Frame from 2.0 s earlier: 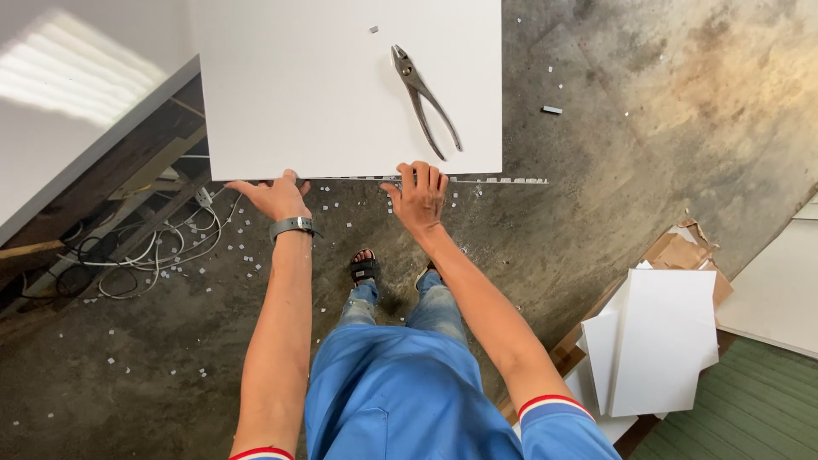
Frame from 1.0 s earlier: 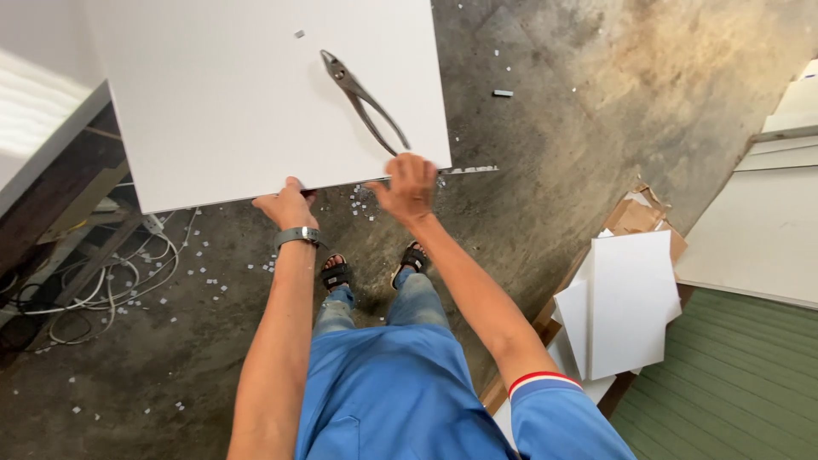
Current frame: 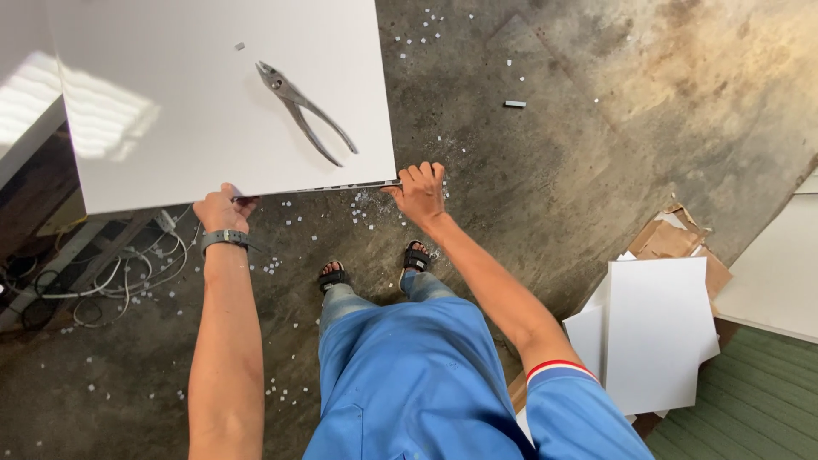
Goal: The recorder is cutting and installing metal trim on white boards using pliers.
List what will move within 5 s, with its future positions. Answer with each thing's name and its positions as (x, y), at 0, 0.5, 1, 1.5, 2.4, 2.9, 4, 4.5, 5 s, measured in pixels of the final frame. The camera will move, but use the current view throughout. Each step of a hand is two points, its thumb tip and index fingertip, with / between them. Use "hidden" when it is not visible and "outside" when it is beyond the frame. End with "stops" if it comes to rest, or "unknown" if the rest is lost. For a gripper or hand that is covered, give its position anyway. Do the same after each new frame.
notched metal trim strip: (288, 193) (276, 195) (262, 192) (266, 201) (256, 203) (237, 203) stops
left hand: (226, 184)/(230, 184) (226, 182)/(233, 182) (291, 181)/(307, 188) (278, 181)/(281, 181) (204, 201)/(212, 203) (188, 205)/(197, 207) (198, 210)/(187, 205) (188, 214)/(184, 211) (183, 209)/(185, 209)
right hand: (381, 185)/(404, 181) (377, 189)/(392, 177) (376, 181)/(389, 133) (379, 186)/(377, 149) (370, 190)/(365, 155) stops

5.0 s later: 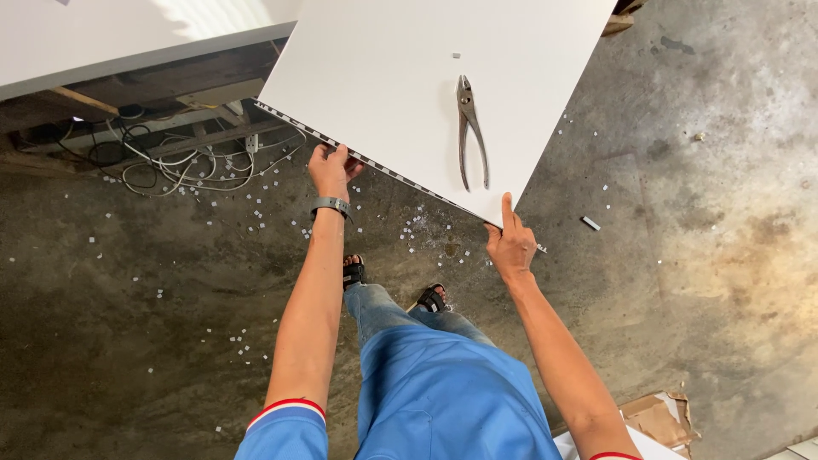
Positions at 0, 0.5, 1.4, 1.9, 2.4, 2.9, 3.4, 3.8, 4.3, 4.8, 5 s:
notched metal trim strip: (386, 171) (388, 172) (391, 165) (398, 227) (366, 265) (321, 273) (380, 262) (388, 161) (413, 176) (416, 191) (419, 195)
left hand: (341, 144)/(341, 145) (340, 143)/(340, 141) (319, 122)/(297, 106) (376, 182)/(391, 153) (402, 218)/(409, 216) (351, 207)/(361, 203) (438, 236)/(439, 245) (422, 261)/(419, 248) (359, 145)/(365, 150) (369, 155)/(372, 160) (362, 156)/(357, 157)
right hand: (487, 224)/(510, 193) (487, 224)/(510, 194) (487, 223)/(520, 199) (486, 242)/(522, 207) (478, 232)/(492, 208) (512, 205)/(514, 195) (486, 234)/(467, 219) (520, 237)/(504, 233) (526, 232)/(508, 230) (528, 242)/(517, 238) (532, 242)/(517, 242)

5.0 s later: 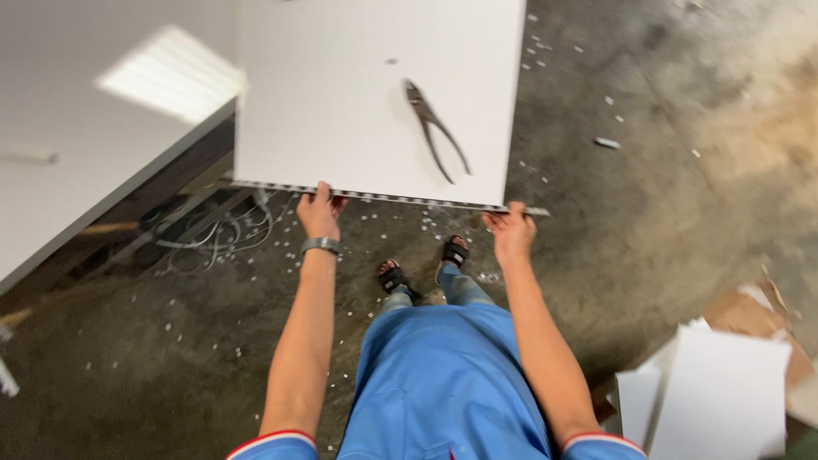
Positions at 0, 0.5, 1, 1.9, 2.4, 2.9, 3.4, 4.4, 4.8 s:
notched metal trim strip: (387, 198) (383, 195) (384, 193) (386, 193) (382, 193) (384, 196) (385, 191) (431, 242) (415, 281)
left hand: (320, 184)/(320, 185) (263, 178)/(230, 170) (259, 176)/(231, 165) (260, 176)/(234, 164) (258, 173)/(231, 162) (260, 174)/(234, 162) (258, 172)/(234, 161) (471, 222)/(473, 201) (405, 206)/(410, 202)
right hand: (519, 200)/(506, 205) (524, 203)/(512, 206) (513, 203)/(507, 203) (510, 202)/(501, 204) (506, 203)/(498, 206) (507, 206)/(501, 204) (508, 205)/(500, 205) (497, 206)/(491, 200) (444, 150)/(468, 107)

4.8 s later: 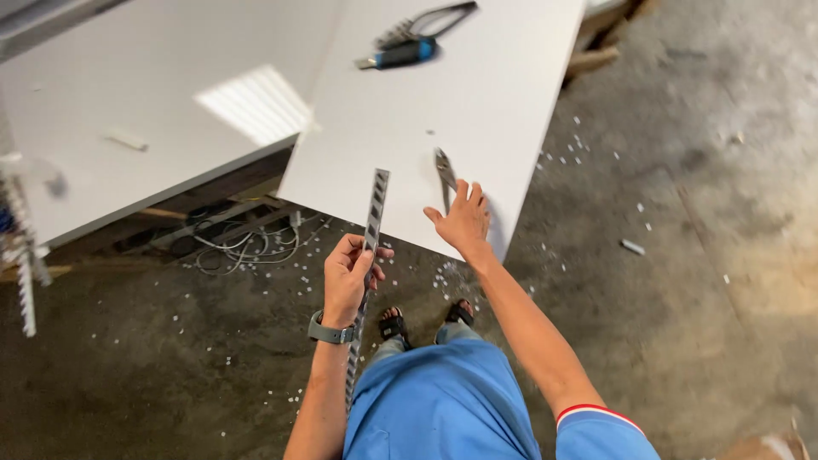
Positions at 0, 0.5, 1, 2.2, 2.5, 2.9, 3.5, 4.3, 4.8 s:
notched metal trim strip: (359, 319) (248, 236) (164, 246) (90, 271) (104, 268) (120, 262) (118, 289) (121, 290) (123, 298)
steel slip-joint pliers: (449, 183) (426, 194) (226, 308) (161, 302) (162, 300) (195, 286) (205, 312) stops
left hand: (369, 249)/(375, 247) (256, 229)/(250, 210) (178, 232)/(168, 212) (113, 247)/(86, 231) (122, 244)/(100, 229) (121, 249)/(135, 231) (120, 265)/(154, 274) (133, 264)/(169, 269) (136, 264)/(165, 265)
right hand: (430, 212)/(459, 180) (418, 214)/(425, 195) (261, 357)/(246, 325) (181, 345)/(185, 322) (176, 321)/(187, 318) (220, 269)/(194, 297) (210, 299)/(189, 313) (225, 303)/(185, 311) (216, 297)/(189, 311)

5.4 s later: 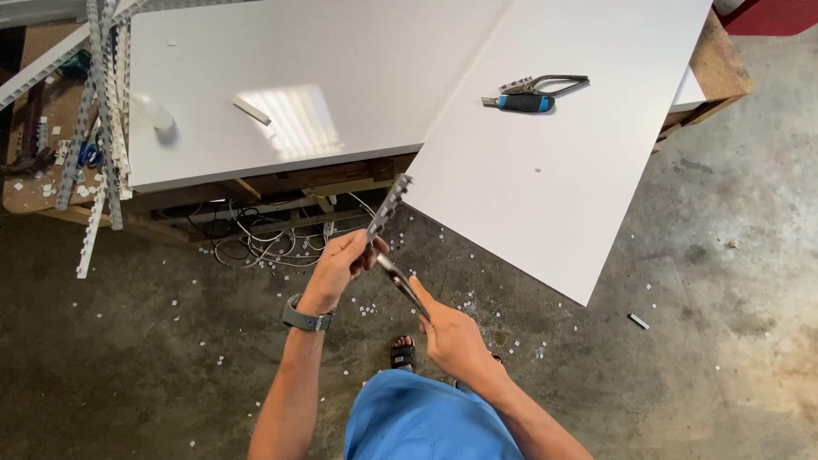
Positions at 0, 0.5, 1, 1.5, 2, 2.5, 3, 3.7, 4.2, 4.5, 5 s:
notched metal trim strip: (351, 262) (352, 274) (351, 283) (348, 290) (350, 288) (324, 293) (306, 315) (335, 304) (365, 311) (369, 331) (369, 357)
steel slip-joint pliers: (410, 294) (417, 306) (418, 271) (419, 271) (422, 267) (420, 265) (416, 273) (424, 304) (515, 247) (535, 237) (508, 227)
left hand: (363, 235)/(382, 251) (367, 242)/(384, 236) (370, 232)/(382, 241) (377, 233)/(390, 244) (382, 229)/(395, 239) (379, 224)/(391, 236) (377, 236)/(387, 249) (386, 244)/(397, 256) (385, 256)/(393, 276) (396, 268)/(398, 295) (454, 334)/(440, 355)
right hand: (425, 317)/(415, 275) (432, 320)/(403, 306) (446, 300)/(422, 250) (447, 299)/(418, 250) (448, 293)/(427, 246) (443, 290)/(437, 277) (437, 297)/(427, 289) (418, 308)/(405, 327) (508, 260)/(521, 258) (520, 241)/(549, 233) (482, 346)/(472, 327)

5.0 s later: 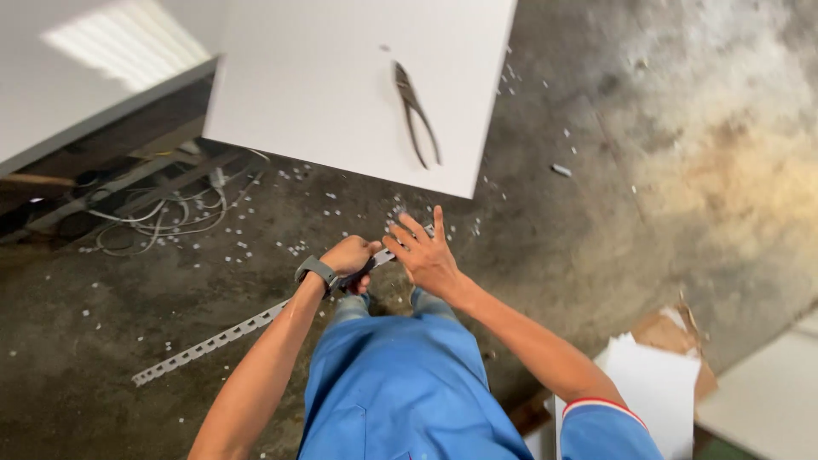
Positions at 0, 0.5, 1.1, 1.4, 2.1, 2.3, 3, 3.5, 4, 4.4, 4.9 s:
notched metal trim strip: (291, 303) (323, 198) (344, 176) (343, 176) (354, 185) (346, 185) (345, 192) (339, 194) (318, 190) (314, 179) (311, 176)
left hand: (380, 243)/(373, 267) (362, 236)/(365, 235) (312, 167)/(315, 169) (312, 167)/(315, 167) (365, 185)/(363, 185) (383, 191)/(385, 188) (340, 187)/(334, 179) (282, 179)/(285, 179) (230, 171)/(165, 158) (217, 153)/(161, 134) (209, 154)/(150, 138)
right hand: (403, 253)/(386, 239) (462, 221)/(466, 218) (456, 204)/(463, 209) (457, 206)/(462, 205) (428, 202)/(469, 163) (425, 201)/(463, 165) (397, 199)/(452, 165) (384, 198)/(441, 167) (379, 201)/(433, 171) (411, 205)/(441, 166) (425, 206)/(440, 171)

